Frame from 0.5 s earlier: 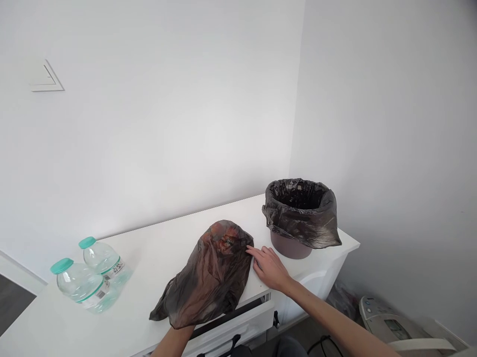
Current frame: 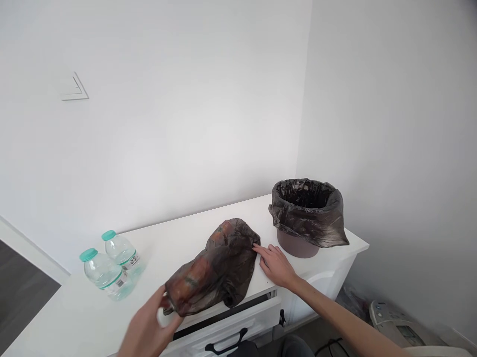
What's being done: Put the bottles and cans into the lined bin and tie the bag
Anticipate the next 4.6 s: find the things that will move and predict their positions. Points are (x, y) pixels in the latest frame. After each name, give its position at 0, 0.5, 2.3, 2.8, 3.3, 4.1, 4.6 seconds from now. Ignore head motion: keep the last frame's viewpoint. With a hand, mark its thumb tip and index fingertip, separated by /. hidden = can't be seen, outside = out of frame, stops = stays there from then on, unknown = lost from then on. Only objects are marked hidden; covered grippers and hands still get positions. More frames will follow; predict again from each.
loose black plastic bag: (218, 268) (215, 274) (220, 264) (216, 272) (217, 280) stops
orange soda can: (186, 284) (149, 274) (144, 269) stops
orange soda can: hidden hidden hidden hidden (105, 316) (119, 303) (126, 296)
left hand: (178, 307)/(180, 285) (148, 275)/(136, 273) unknown

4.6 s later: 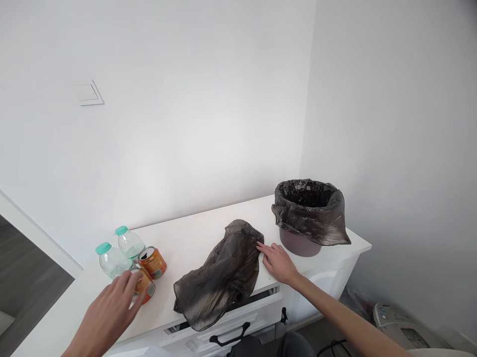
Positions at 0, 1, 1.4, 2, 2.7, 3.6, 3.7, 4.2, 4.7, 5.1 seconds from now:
loose black plastic bag: (222, 276) (225, 276) (223, 270) (226, 264) (205, 245) (220, 281) (221, 277) (220, 274) (227, 267) (230, 262)
left hand: (141, 290)/(142, 284) (216, 268)/(213, 263) (213, 277)/(215, 266) (185, 301)/(193, 301) unknown
right hand: (265, 256)/(256, 247) (261, 263)/(253, 259) (265, 247)/(262, 240) (267, 246)/(272, 247) (267, 243)/(260, 240) (253, 309)/(239, 271) (262, 304)/(246, 275) (261, 261)/(261, 264) (243, 263)/(239, 249) (266, 256)/(266, 244)

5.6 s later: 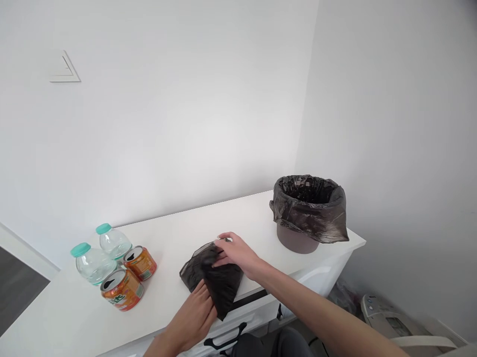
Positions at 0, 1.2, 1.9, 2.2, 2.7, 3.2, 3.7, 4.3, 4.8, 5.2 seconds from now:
loose black plastic bag: (214, 275) (209, 269) (223, 265) (224, 255) (241, 220) (245, 219) (259, 206) (268, 212) stops
left hand: (216, 305)/(227, 302) (199, 278)/(204, 256) (198, 278)/(202, 260) (185, 273)/(186, 267) (187, 274)/(187, 270) (190, 274)/(189, 272) (190, 274)/(190, 274) (193, 278)/(192, 264) stops
right hand: (217, 243)/(219, 240) (233, 272)/(220, 253) (221, 306)/(213, 280) (216, 292)/(219, 270) (243, 233)/(242, 223) (229, 249)/(235, 236) (254, 225)/(260, 216) (247, 256)/(249, 242) stops

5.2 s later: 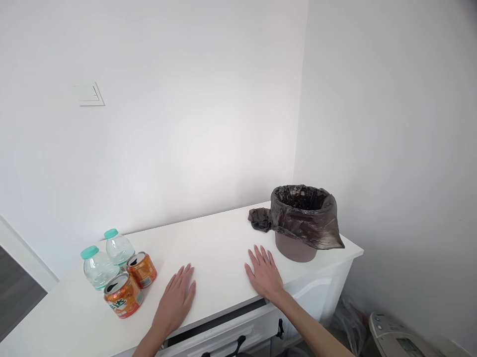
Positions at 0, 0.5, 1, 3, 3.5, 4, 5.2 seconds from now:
mauve plastic bin: (298, 238) (298, 238) (293, 238) (224, 256) stops
black bin liner: (305, 216) (305, 216) (297, 218) (226, 231) stops
clear bottle with teal cap: (101, 269) (101, 269) (101, 269) (78, 267) (202, 207) (204, 233) hidden
clear bottle with teal cap: (119, 249) (119, 249) (119, 249) (119, 249) (119, 249) (119, 249) (217, 224)
left hand: (193, 286)/(194, 268) (193, 285)/(193, 268) (192, 284)/(193, 268) (81, 251)/(67, 252) (196, 195)/(192, 185) unknown
right hand: (246, 264)/(250, 250) (308, 226)/(311, 209) (321, 219)/(311, 220) (261, 249)/(260, 264) stops

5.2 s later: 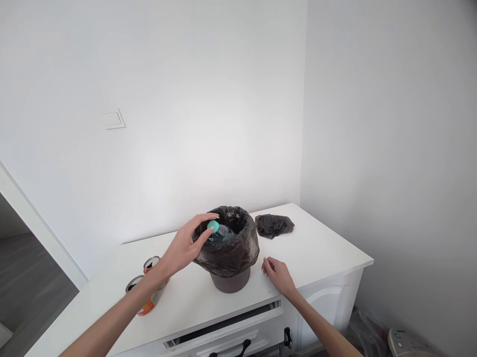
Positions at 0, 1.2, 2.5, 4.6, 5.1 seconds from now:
black bin liner: (227, 243) (227, 243) (229, 241) (218, 235) (216, 234)
orange soda can: (155, 270) (210, 221) hidden hidden hidden
left hand: (211, 227)/(215, 215) (212, 223)/(201, 207) (200, 222)/(205, 217) unknown
right hand: (264, 257)/(265, 273) (263, 257)/(264, 272) (264, 248)/(260, 261) (298, 236)/(292, 237) (243, 215)/(239, 218)

